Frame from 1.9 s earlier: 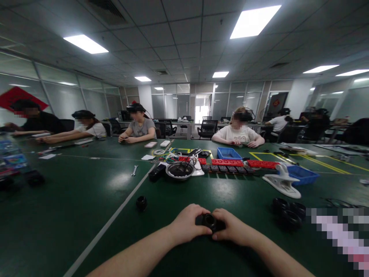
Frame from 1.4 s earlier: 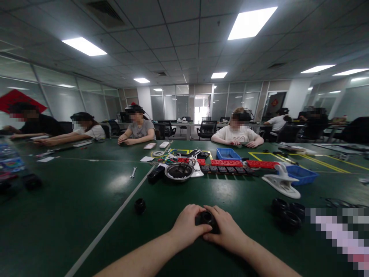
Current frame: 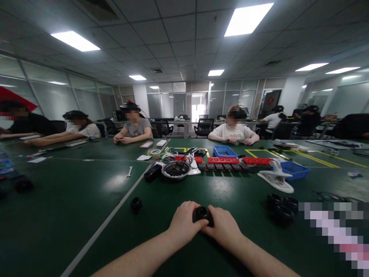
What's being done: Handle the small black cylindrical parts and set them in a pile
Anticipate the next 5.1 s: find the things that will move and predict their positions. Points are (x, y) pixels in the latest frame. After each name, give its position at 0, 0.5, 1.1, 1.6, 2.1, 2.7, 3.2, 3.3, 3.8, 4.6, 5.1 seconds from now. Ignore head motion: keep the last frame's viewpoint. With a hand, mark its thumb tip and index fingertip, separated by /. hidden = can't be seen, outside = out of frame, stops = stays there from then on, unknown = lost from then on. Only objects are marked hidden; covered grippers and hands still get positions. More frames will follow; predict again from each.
right hand: (203, 226)/(206, 218) (207, 231)/(209, 221) (208, 233)/(205, 222) (203, 228)/(204, 215) (205, 230)/(208, 220) (209, 233)/(207, 222) (202, 229)/(207, 217) (204, 233)/(205, 214) (204, 229)/(208, 219) (201, 229)/(207, 219) (206, 230)/(208, 222)

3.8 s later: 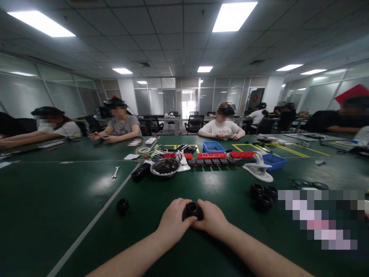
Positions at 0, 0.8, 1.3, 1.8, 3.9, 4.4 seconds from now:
left hand: (194, 218)/(194, 205) (193, 218)/(192, 205) (192, 219)/(194, 205) (192, 218)/(194, 203) (196, 218)/(192, 199) (193, 226)/(192, 213)
right hand: (193, 223)/(197, 213) (190, 224)/(196, 214) (195, 224)/(197, 216) (197, 223)/(192, 209) (205, 208)/(201, 200) (189, 223)/(186, 208)

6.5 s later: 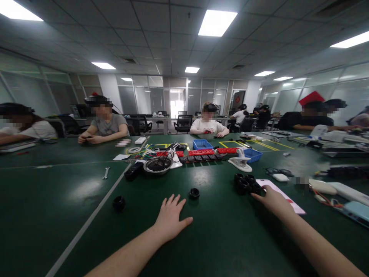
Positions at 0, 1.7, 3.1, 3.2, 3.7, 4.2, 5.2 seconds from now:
black cylindrical part with center hole: (258, 190) (250, 183) hidden hidden hidden hidden hidden
black ring-shaped part: (194, 194) (260, 188) hidden hidden hidden hidden hidden
small black cylindrical part: (119, 203) (119, 203) (119, 203) (119, 202) (121, 198) (187, 208) (188, 207)
left hand: (194, 218)/(187, 199) (193, 218)/(187, 199) (178, 192)/(172, 176) (155, 171)/(150, 163) (133, 199)/(130, 193) (194, 217)/(195, 202) (190, 217)/(190, 202)
right hand: (253, 192)/(260, 190) (255, 188)/(255, 183) (191, 196)/(192, 200) (190, 197)/(192, 199) (193, 196)/(199, 207) (206, 183)/(204, 195) (194, 218)/(189, 211)

